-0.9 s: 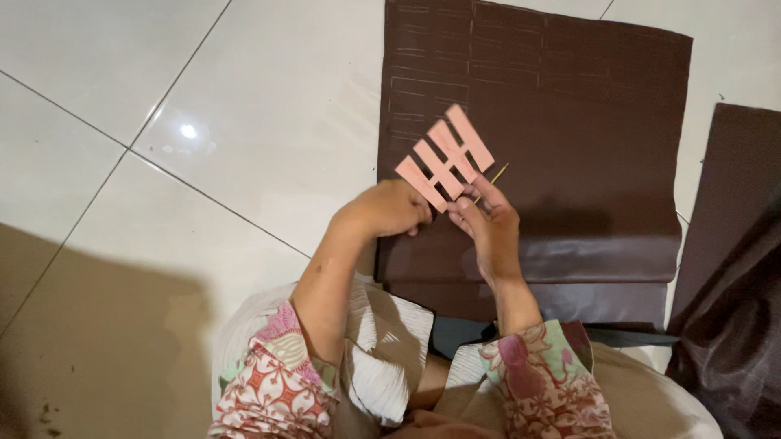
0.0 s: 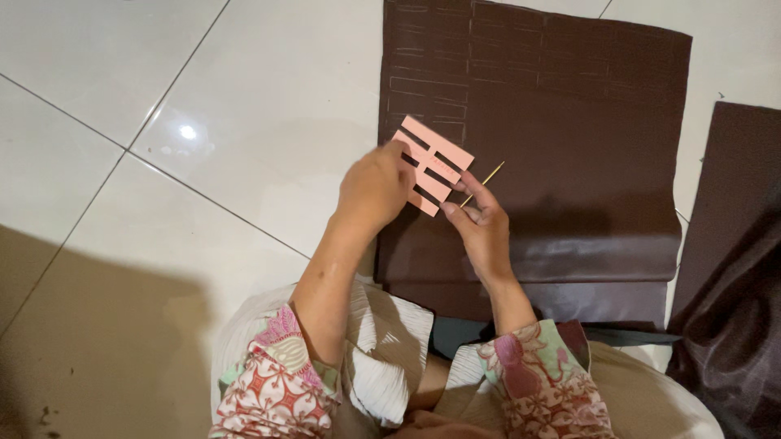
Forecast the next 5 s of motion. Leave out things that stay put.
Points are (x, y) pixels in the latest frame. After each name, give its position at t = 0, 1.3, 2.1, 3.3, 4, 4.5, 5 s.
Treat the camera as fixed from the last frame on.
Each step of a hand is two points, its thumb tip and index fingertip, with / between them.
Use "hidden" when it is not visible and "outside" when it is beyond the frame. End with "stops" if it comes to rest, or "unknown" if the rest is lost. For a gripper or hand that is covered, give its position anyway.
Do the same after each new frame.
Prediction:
pink slotted paper template: (430, 165) (428, 187) (424, 180) stops
left hand: (405, 166)/(406, 150) (443, 261)/(443, 196) (431, 243)/(433, 186) (434, 238)/(430, 180) (369, 149)/(364, 109) (377, 194)/(358, 105) (384, 198)/(360, 107)
right hand: (447, 206)/(464, 172) (454, 208)/(464, 174) (443, 217)/(454, 174) (443, 217)/(454, 173) (435, 215)/(451, 168) (439, 215)/(455, 168) (441, 214)/(455, 168)

